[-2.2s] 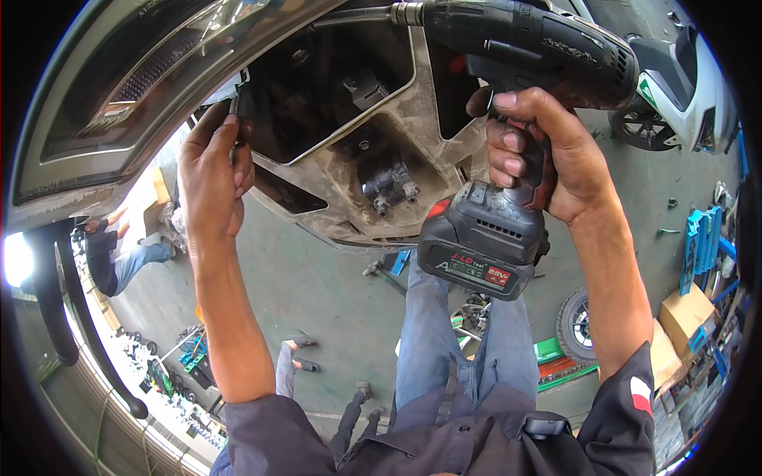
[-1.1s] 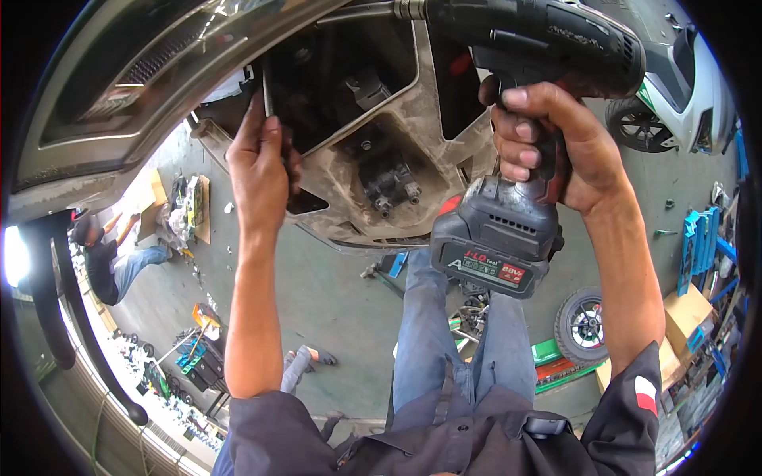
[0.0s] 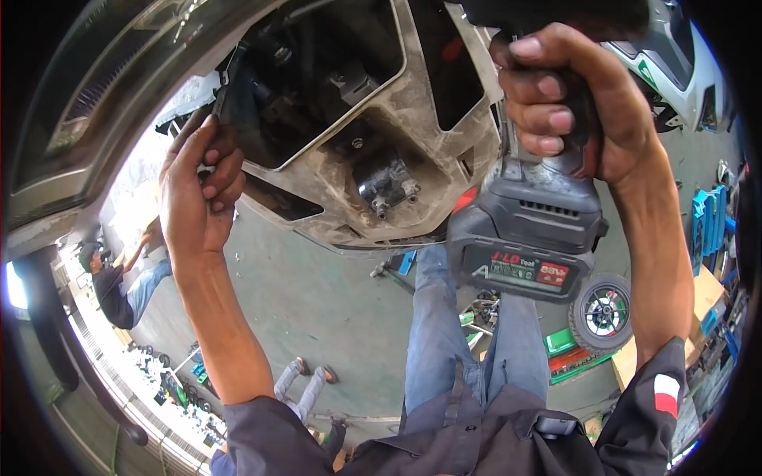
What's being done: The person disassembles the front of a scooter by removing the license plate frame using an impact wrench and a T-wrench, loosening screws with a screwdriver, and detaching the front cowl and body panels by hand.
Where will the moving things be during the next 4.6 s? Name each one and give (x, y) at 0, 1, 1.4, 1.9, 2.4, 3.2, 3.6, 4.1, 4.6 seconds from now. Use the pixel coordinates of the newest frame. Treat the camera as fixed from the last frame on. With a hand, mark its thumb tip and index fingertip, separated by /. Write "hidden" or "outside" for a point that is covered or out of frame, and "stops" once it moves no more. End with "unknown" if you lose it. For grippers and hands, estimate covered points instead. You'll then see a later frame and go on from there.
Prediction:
black cordless impact wrench: (550, 95) (549, 78) (546, 101) (573, 199) (565, 254) (653, 199) (568, 125) (561, 128) (562, 123)
silver combination spanner: (221, 107) (220, 110) (229, 108) (259, 165) (588, 121) (651, 127) (428, 19) (465, 29) (541, 157)
left hand: (208, 122)/(211, 130) (217, 125)/(222, 130) (216, 132)/(222, 142) (261, 206)/(271, 167) (617, 190)/(574, 134) (657, 150)/(649, 142) (437, 19)/(441, 20) (473, 36)/(478, 35) (550, 168)/(551, 164)
right hand: (520, 39)/(516, 66) (547, 61)/(561, 87) (559, 94)/(530, 103) (589, 224)/(553, 201) (615, 283)/(601, 211) (680, 170)/(672, 160) (572, 115)/(577, 108) (561, 116)/(568, 109) (580, 122)/(583, 104)

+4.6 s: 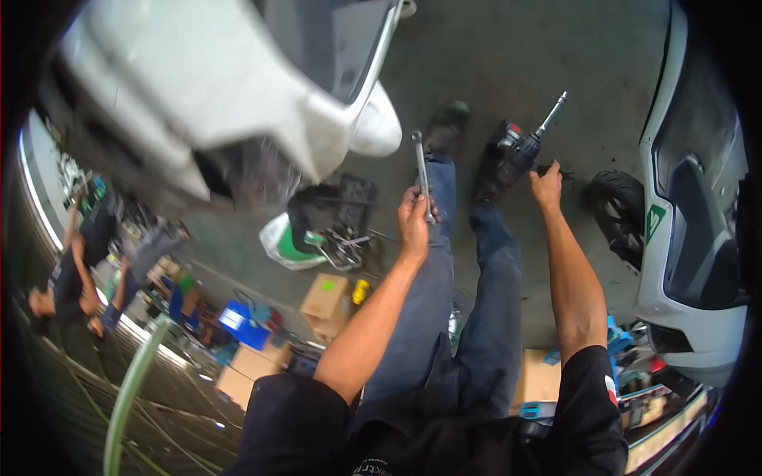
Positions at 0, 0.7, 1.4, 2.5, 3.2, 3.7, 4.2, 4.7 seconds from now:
silver combination spanner: (423, 176) (350, 265) hidden hidden hidden hidden hidden hidden
left hand: (421, 196)/(428, 192) (354, 267)/(354, 267) (348, 306)/(351, 304) unknown
right hand: (531, 172)/(556, 160) (508, 292)/(519, 277) (436, 344)/(454, 329) unknown

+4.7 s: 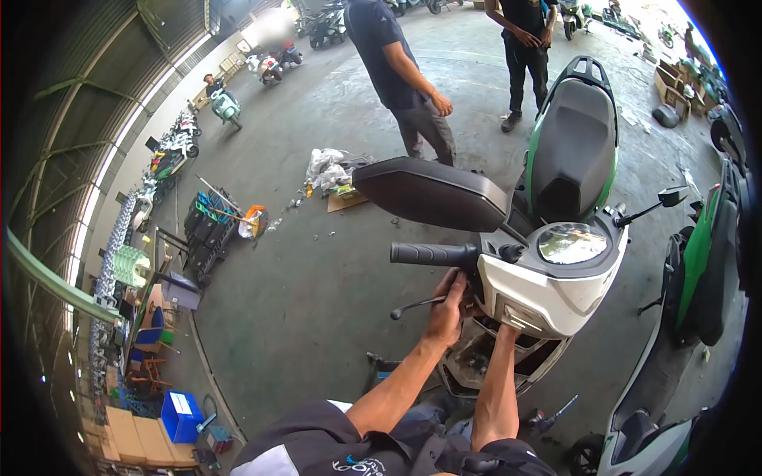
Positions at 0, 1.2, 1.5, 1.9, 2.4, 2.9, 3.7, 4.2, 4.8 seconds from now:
left hand: (461, 276)/(471, 272) (455, 257)/(466, 254) (453, 250)/(466, 247) (454, 249)/(465, 252) (452, 249)/(463, 250) (450, 252)/(464, 250) (440, 247)/(453, 248) (444, 254)/(453, 249) (473, 331)/(475, 326)
right hand: (519, 294)/(528, 284) (520, 298)/(531, 288) (522, 302)/(534, 292) (522, 302)/(534, 293) (521, 302)/(533, 293) (521, 297)/(531, 288) (520, 303)/(531, 296) (525, 310)/(533, 304) (491, 373)/(495, 371)

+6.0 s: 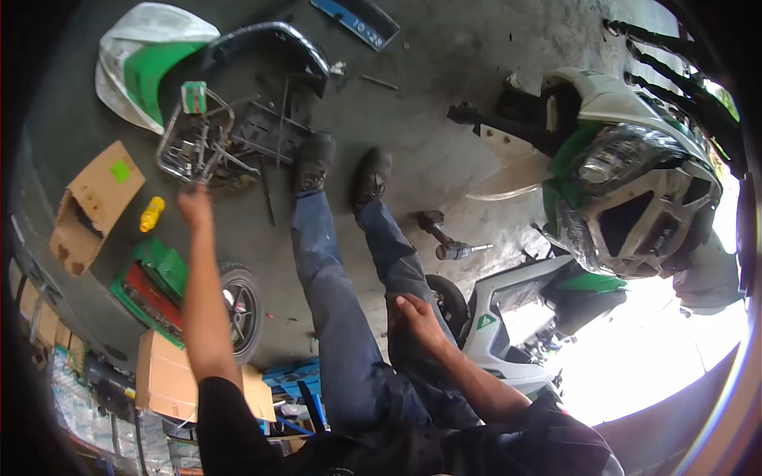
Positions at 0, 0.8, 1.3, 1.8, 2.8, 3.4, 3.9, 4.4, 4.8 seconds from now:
white and green scooter without front cowl: (625, 196) (625, 196) (625, 196) (625, 196) (625, 196) (625, 196) (643, 169) (645, 163) (628, 150)
left hand: (201, 180)/(200, 185) (632, 351)/(636, 319) (643, 415)/(648, 405) unknown
right hand: (399, 299)/(389, 298) (499, 365)/(485, 359) (458, 386)/(450, 381) unknown

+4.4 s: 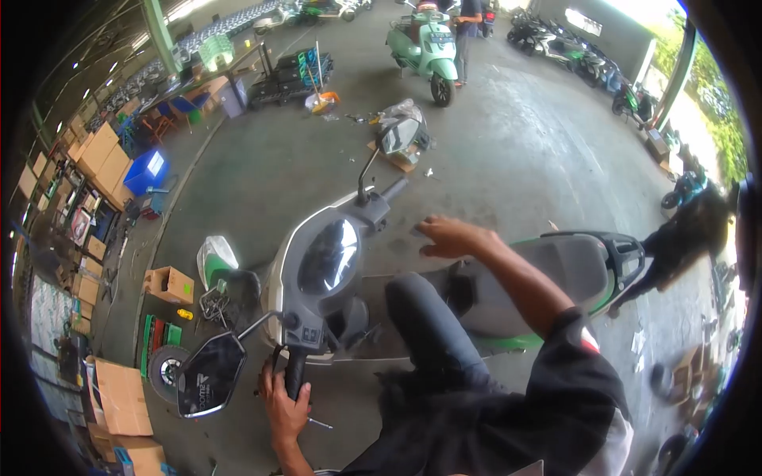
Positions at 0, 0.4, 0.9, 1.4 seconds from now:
left hand: (307, 388)/(286, 373) (336, 391)/(312, 376) (340, 372)/(318, 370) (362, 388)/(352, 397)
right hand: (424, 251)/(420, 226) (391, 206)/(372, 185) (368, 213)/(344, 192) (347, 191)/(321, 188)

